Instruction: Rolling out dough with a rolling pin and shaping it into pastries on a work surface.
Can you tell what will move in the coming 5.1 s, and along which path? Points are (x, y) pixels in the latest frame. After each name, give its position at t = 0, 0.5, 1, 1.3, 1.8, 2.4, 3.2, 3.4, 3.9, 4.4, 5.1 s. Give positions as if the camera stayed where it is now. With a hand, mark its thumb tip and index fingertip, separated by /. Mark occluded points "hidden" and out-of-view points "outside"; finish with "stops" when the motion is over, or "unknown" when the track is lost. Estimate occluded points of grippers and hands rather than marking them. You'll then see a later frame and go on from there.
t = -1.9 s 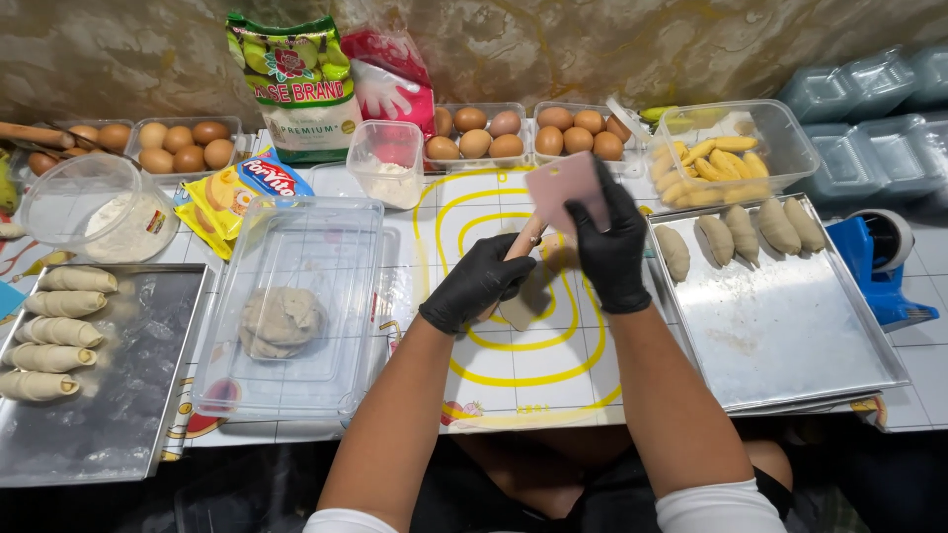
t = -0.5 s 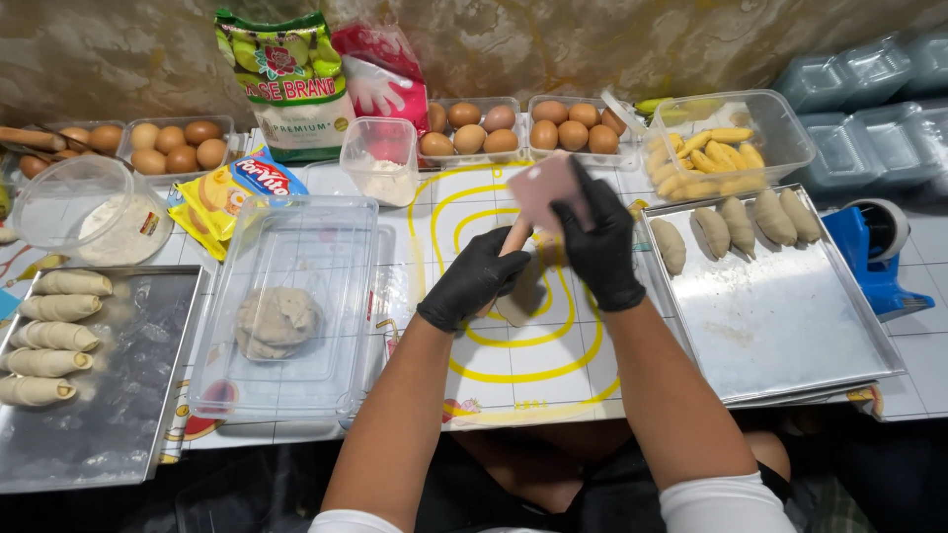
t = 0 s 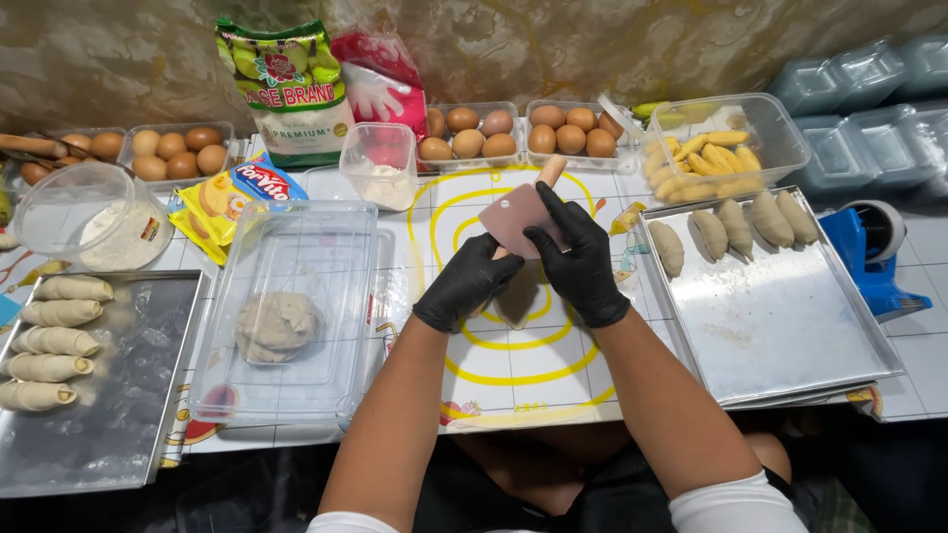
small wooden rolling pin: (508, 241) (509, 234) (516, 234) (523, 240) (516, 234) (512, 244) (464, 207) (465, 209) (468, 211) stops
pink plastic dough scraper: (521, 221) (536, 209) (539, 206) (566, 182) (586, 175) (531, 216) (593, 201) (597, 208) stops
left hand: (522, 262)/(527, 257) (516, 265)/(524, 252) (526, 261)/(530, 235) (536, 268)/(534, 229) (527, 262)/(543, 234) (522, 267)/(525, 254) (477, 223)/(457, 202) (473, 229)/(452, 198) (479, 231)/(457, 204) (485, 233)/(460, 205) (489, 233)/(459, 202)
right hand: (528, 230)/(544, 188) (534, 221)/(564, 176) (539, 215)/(563, 175) (566, 190)/(595, 148) (580, 184)/(622, 146) (532, 227)/(557, 183) (594, 213)/(618, 167) (527, 253)/(528, 233) (517, 236)/(512, 229) (514, 237)/(513, 235) (528, 258)/(527, 243)

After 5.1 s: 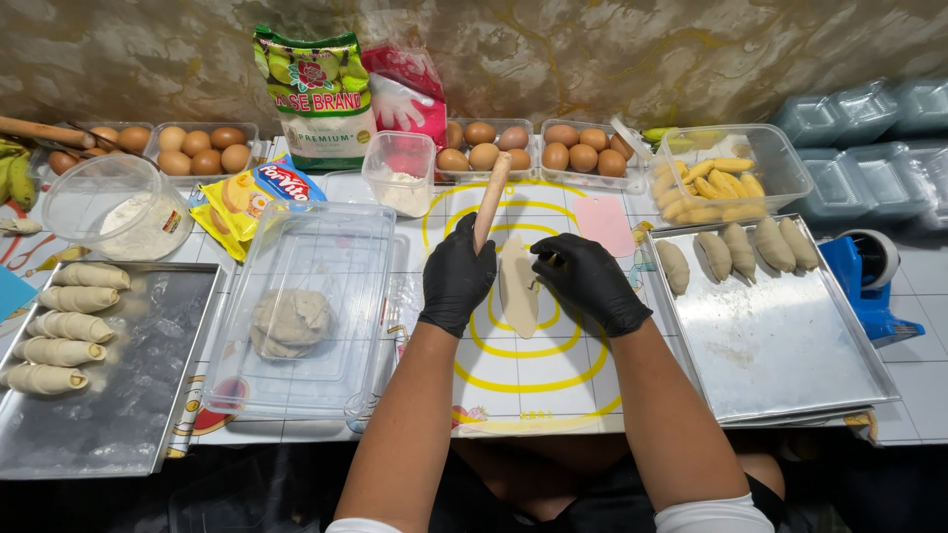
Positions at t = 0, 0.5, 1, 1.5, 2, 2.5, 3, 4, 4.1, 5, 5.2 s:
small wooden rolling pin: (483, 225) (484, 224) (483, 224) (484, 223) (485, 224) (523, 250) (517, 254) (518, 283) (519, 291) (523, 317) (519, 289)
left hand: (500, 244)/(471, 213) (497, 242)/(475, 214) (494, 241)/(472, 213) (494, 240)/(475, 213) (498, 241)/(475, 213) (508, 261)/(516, 241) (501, 238)/(485, 215) (502, 310)/(493, 258) (507, 330)/(496, 269) (512, 395)/(497, 313) (520, 316)/(489, 258)
right hand: (538, 269)/(537, 256) (522, 285)/(535, 257) (557, 271)/(565, 269) (545, 268)/(520, 247) (550, 263)/(523, 267) (550, 234)/(546, 200) (541, 236)/(529, 213) (540, 286)/(536, 248) (545, 305)/(540, 258) (556, 371)/(547, 302) (542, 307)/(541, 253)

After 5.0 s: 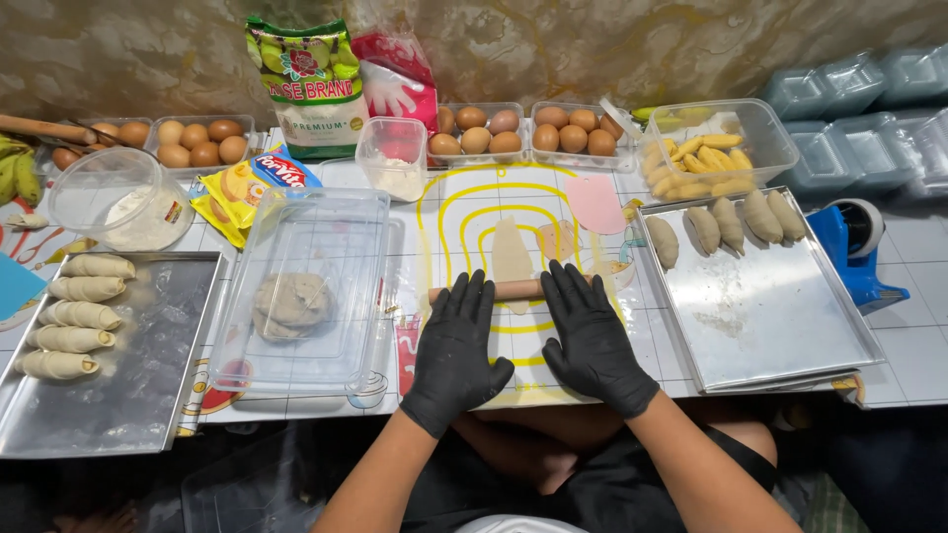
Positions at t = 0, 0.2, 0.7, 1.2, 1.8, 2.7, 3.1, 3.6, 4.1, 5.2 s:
small wooden rolling pin: (515, 290) (512, 265) (514, 296) (518, 304) (519, 310) (520, 322) (518, 278) (516, 231) (512, 220) (510, 258)
left hand: (506, 365)/(490, 287) (513, 291)/(482, 235) (507, 365)/(485, 289) (508, 389)/(489, 306) (508, 386)/(489, 301) (482, 345)/(492, 308) (511, 295)/(489, 247) (504, 193)/(499, 153) (496, 182)/(497, 142) (510, 275)/(485, 219)
right hand: (549, 342)/(539, 276) (535, 282)/(533, 230) (547, 353)/(541, 282) (548, 359)/(548, 287) (550, 371)/(552, 296) (554, 328)/(543, 307) (537, 287)/(542, 241) (521, 182)/(536, 135) (518, 167)/(535, 118) (524, 246)/(537, 206)

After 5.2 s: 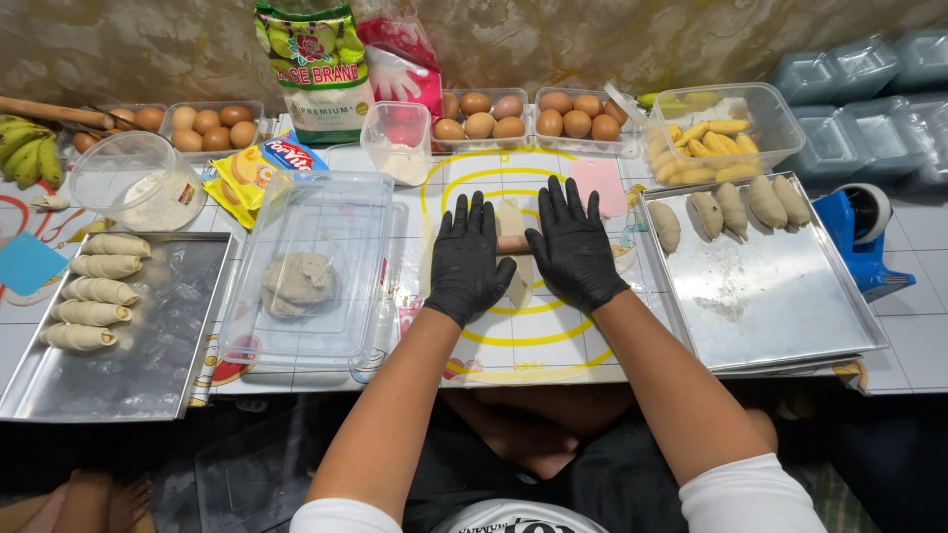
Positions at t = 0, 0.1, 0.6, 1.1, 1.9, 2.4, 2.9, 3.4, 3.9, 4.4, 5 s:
small wooden rolling pin: (512, 244) (512, 249) (518, 262) (519, 279) (510, 258) (519, 282) (521, 293) (521, 298) (519, 277) (521, 259) (518, 265)
left hand: (512, 261)/(488, 205) (512, 274)/(491, 215) (518, 300)/(494, 241) (515, 347)/(496, 270) (520, 283)/(483, 221) (515, 340)/(493, 264) (516, 369)/(493, 286) (517, 379)/(496, 289) (524, 318)/(488, 243) (527, 243)/(477, 203) (534, 266)/(483, 217)
right hand: (526, 232)/(539, 193) (527, 245)/(538, 204) (529, 273)/(540, 227) (536, 317)/(543, 260) (526, 258)/(538, 219) (534, 317)/(547, 261) (535, 347)/(550, 281) (535, 348)/(551, 282) (529, 301)/(546, 245) (525, 251)/(543, 213) (529, 264)/(545, 221)

